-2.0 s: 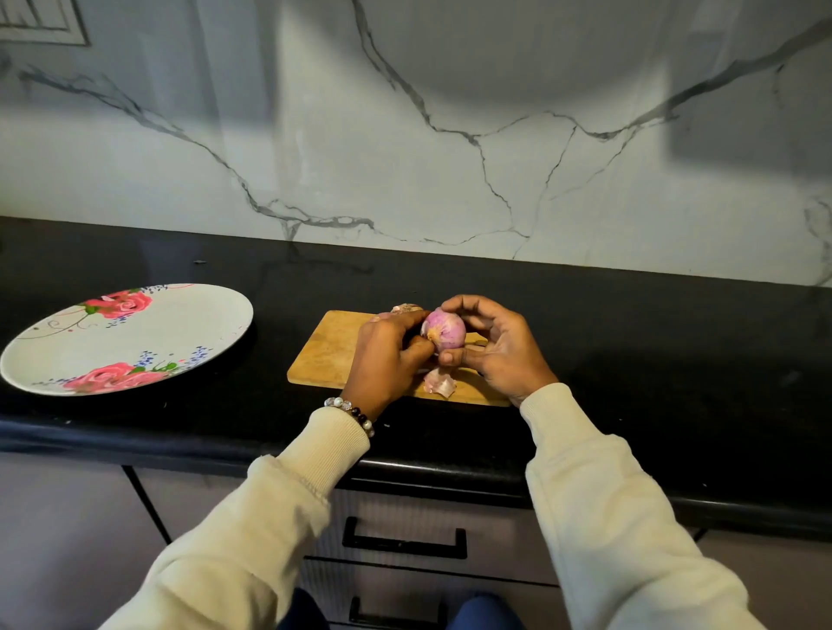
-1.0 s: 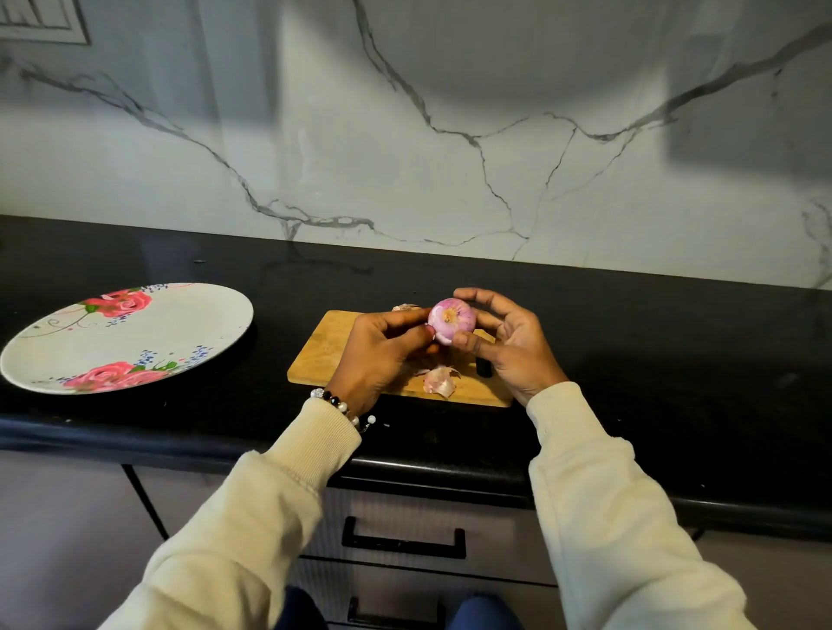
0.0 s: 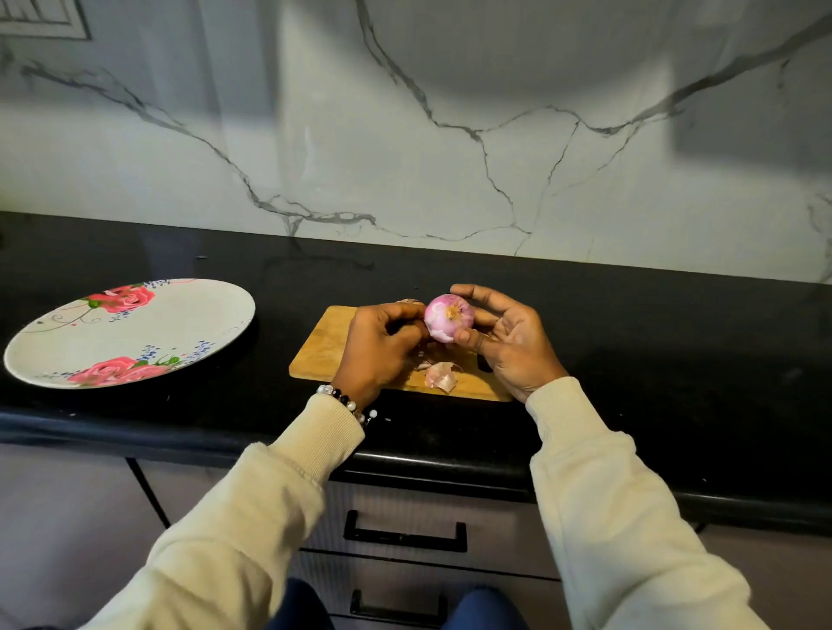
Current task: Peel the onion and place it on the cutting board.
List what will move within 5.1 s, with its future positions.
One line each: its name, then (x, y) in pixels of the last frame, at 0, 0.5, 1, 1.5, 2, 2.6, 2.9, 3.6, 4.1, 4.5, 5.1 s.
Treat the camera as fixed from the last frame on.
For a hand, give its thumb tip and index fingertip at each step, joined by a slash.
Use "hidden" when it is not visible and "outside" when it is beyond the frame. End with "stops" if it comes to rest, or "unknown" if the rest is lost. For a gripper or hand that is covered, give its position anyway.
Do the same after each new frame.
left hand: (420, 328)/(435, 312) (413, 328)/(438, 305) (431, 322)/(431, 295) (443, 331)/(437, 312) (441, 327)/(437, 304) (427, 319)/(435, 307) (426, 326)/(433, 311) (421, 324)/(423, 317) (414, 322)/(426, 307) (440, 320)/(440, 305) (431, 331)/(428, 314)
right hand: (451, 333)/(452, 291) (462, 316)/(463, 284) (459, 328)/(450, 297) (453, 336)/(444, 305) (450, 337)/(443, 303) (456, 327)/(451, 296) (458, 319)/(449, 297) (449, 328)/(438, 298) (469, 314)/(459, 284) (464, 322)/(455, 289) (452, 334)/(442, 296)

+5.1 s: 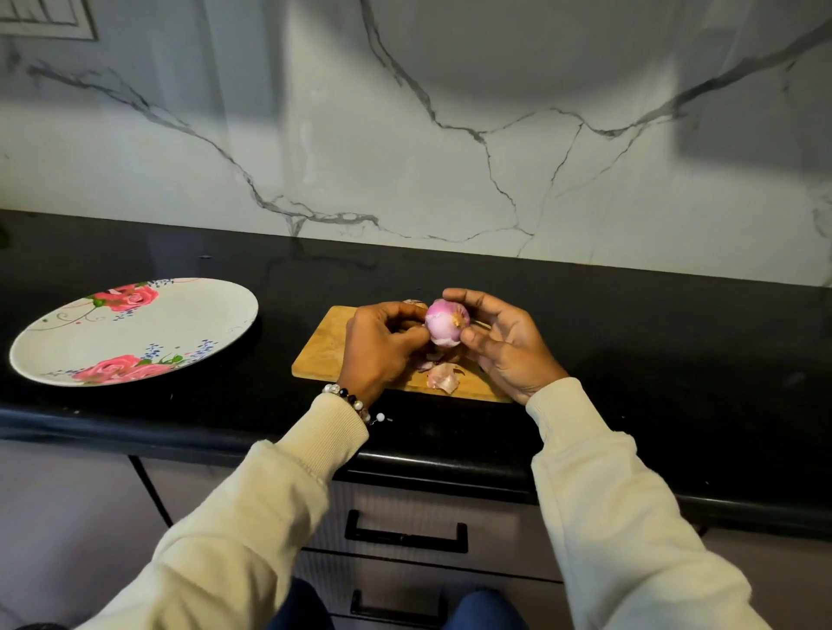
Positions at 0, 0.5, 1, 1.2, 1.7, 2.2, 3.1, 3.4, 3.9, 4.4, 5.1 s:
small red onion: (447, 322) (460, 311) (467, 312) (467, 314) (457, 329) (453, 332) (447, 334) (455, 323) (453, 326) (453, 323) (463, 325)
left hand: (434, 332)/(431, 315) (430, 320)/(439, 309) (433, 326)/(441, 308) (423, 324)/(434, 309) (434, 317)/(439, 302) (444, 331)/(441, 310) (420, 319)/(421, 309) (433, 315)/(430, 293) (425, 314)/(431, 299) (414, 306)/(423, 302) (434, 317)/(439, 297)
right hand: (455, 335)/(445, 297) (473, 320)/(456, 289) (480, 320)/(462, 290) (481, 317)/(465, 289) (453, 339)/(449, 304) (446, 345)/(445, 308) (444, 348)/(440, 310) (450, 338)/(452, 297) (452, 339)/(449, 299) (454, 333)/(445, 295) (459, 334)/(454, 301)

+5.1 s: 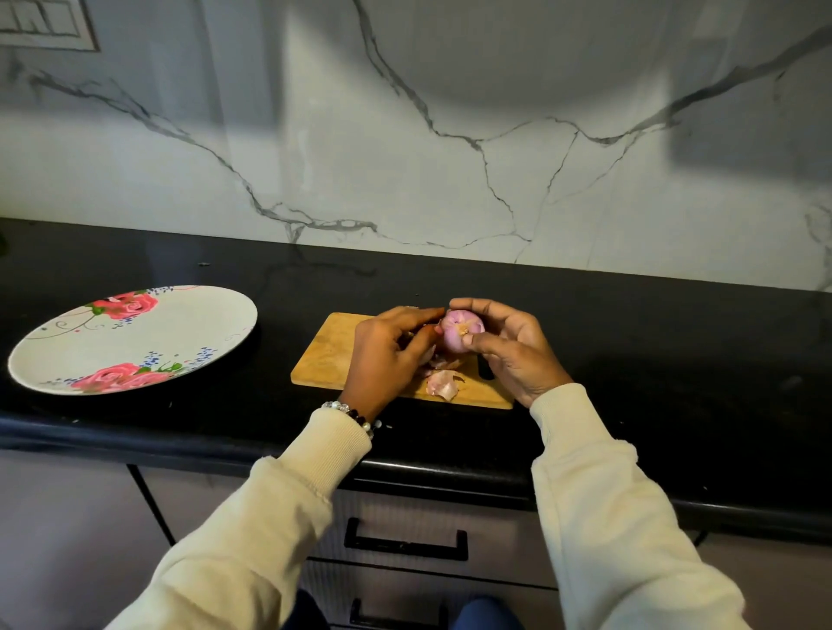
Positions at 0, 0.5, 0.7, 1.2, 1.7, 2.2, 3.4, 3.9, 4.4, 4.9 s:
small red onion: (462, 331) (459, 340) (459, 343) (462, 347) (463, 342) (457, 348) (473, 328) (463, 338) stops
left hand: (433, 323)/(438, 304) (443, 334)/(443, 322) (441, 335)/(443, 329) (446, 338)/(447, 331) (442, 340)/(444, 317) (445, 350)/(443, 326) (423, 333)/(436, 318) (440, 332)/(444, 315) (445, 338)/(442, 333) (445, 334)/(448, 317)
right hand: (458, 341)/(452, 308) (454, 350)/(446, 315) (455, 349)/(447, 317) (461, 340)/(444, 318) (462, 336)/(446, 313) (453, 347)/(438, 323) (480, 325)/(461, 300) (459, 342)/(453, 313) (458, 339)/(446, 323) (463, 332)/(447, 319)

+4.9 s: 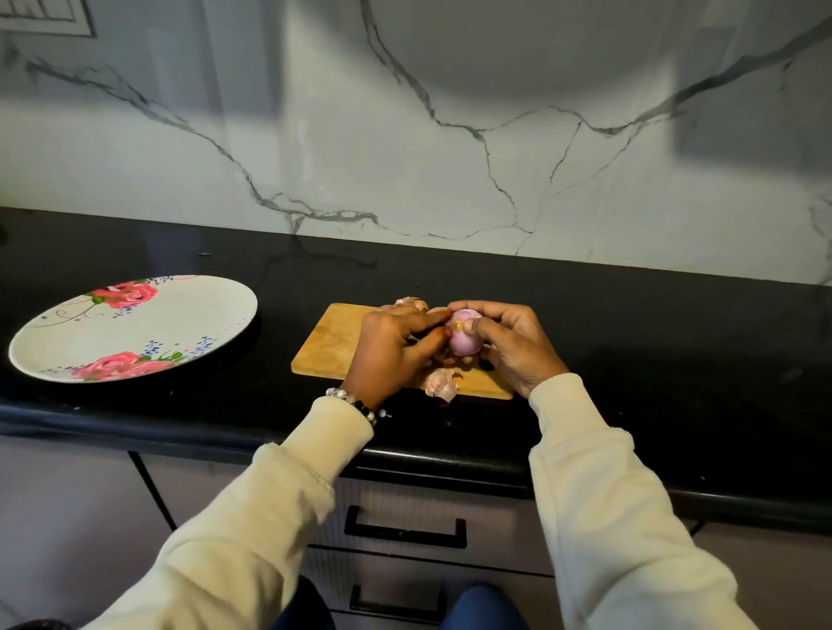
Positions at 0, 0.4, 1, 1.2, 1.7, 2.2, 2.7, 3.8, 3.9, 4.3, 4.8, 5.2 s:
small red onion: (465, 331) (462, 338) (456, 333) (458, 330) (467, 322) (456, 327) (459, 317) (460, 314) (457, 316) (453, 322) (452, 322) (454, 315)
left hand: (445, 324)/(449, 308) (447, 331)/(447, 321) (431, 318)/(431, 305) (430, 318)/(434, 310) (441, 307)/(447, 306) (434, 313)/(444, 307) (417, 301)/(424, 295) (437, 315)/(441, 293) (434, 319)/(438, 294) (440, 326)/(444, 302) (433, 324)/(441, 298) (428, 313)/(436, 295)
right hand: (463, 322)/(448, 310) (456, 330)/(441, 317) (455, 332)/(441, 310) (458, 329)/(444, 304) (470, 321)/(457, 298) (455, 332)/(450, 298) (461, 320)/(457, 293) (457, 325)/(457, 288) (452, 329)/(453, 292) (448, 336)/(448, 297) (447, 337)/(448, 298) (453, 325)/(454, 289)

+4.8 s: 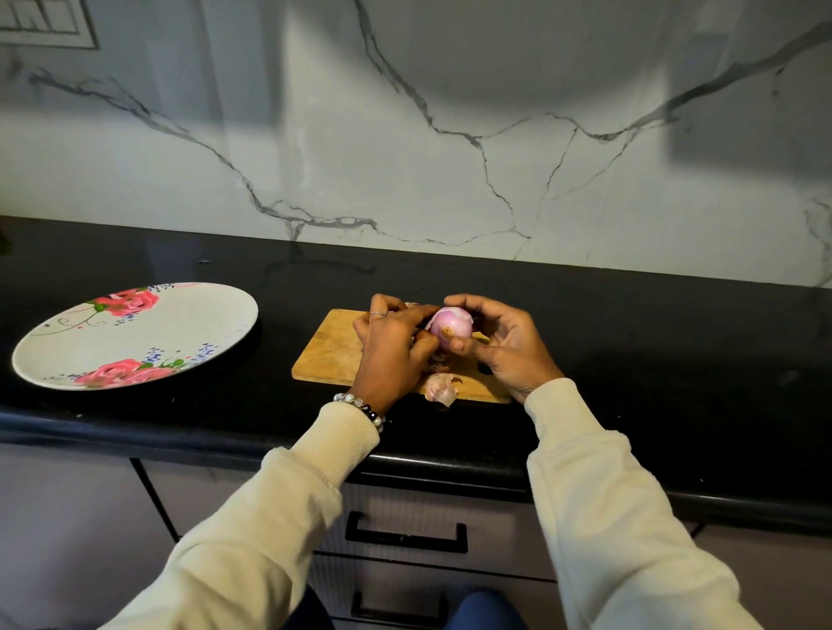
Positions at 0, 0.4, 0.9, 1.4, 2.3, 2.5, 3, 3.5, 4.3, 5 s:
small red onion: (451, 327) (453, 320) (460, 311) (476, 304) (451, 323) (449, 324) (458, 321) (462, 317) (466, 316) (464, 308)
left hand: (432, 329)/(440, 303) (427, 318)/(435, 301) (413, 305)/(429, 305) (434, 332)/(441, 308) (428, 324)/(435, 304) (424, 324)/(429, 304) (424, 320)/(437, 306) (452, 333)/(443, 301) (443, 327)/(444, 299) (434, 319)/(432, 303)
right hand: (446, 342)/(447, 303) (451, 330)/(452, 294) (473, 312)/(460, 285) (487, 302)/(480, 289) (453, 333)/(453, 299) (452, 335)/(451, 302) (473, 320)/(454, 298) (468, 314)/(459, 295) (465, 313)/(460, 303) (460, 308)/(463, 290)

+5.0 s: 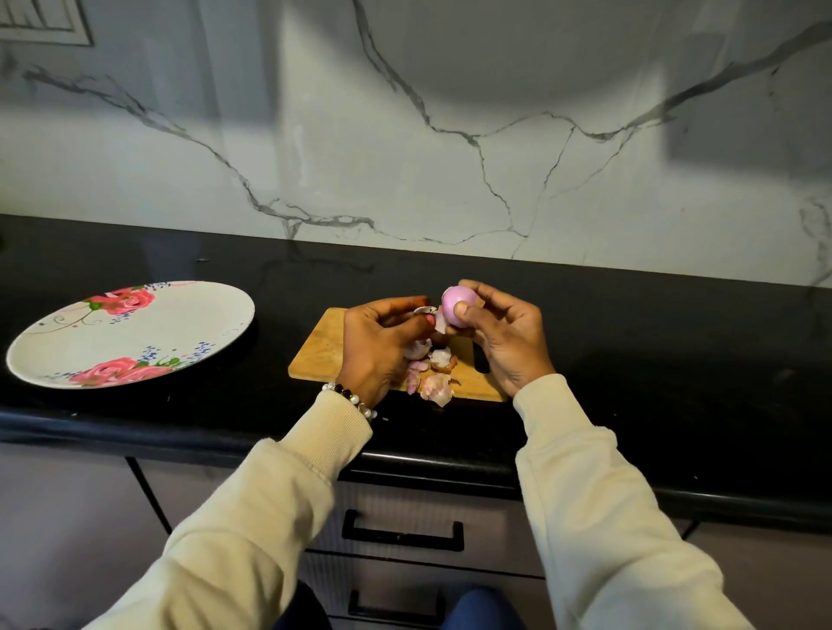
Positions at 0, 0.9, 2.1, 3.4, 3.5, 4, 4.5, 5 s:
small red onion: (460, 307) (487, 302) (470, 316) (451, 326) (450, 325) (465, 315) (456, 329) (453, 331)
left hand: (430, 318)/(429, 301) (434, 329)/(445, 314) (429, 321)/(443, 309) (427, 328)/(431, 309) (423, 327)/(429, 308) (413, 322)/(436, 307) (438, 323)/(440, 305) (433, 331)/(437, 310)
right hand: (456, 307)/(460, 288) (488, 294)/(486, 290) (457, 318)/(456, 296) (442, 353)/(440, 302) (442, 353)/(441, 302) (456, 344)/(455, 292) (441, 352)/(442, 308) (439, 354)/(440, 306)

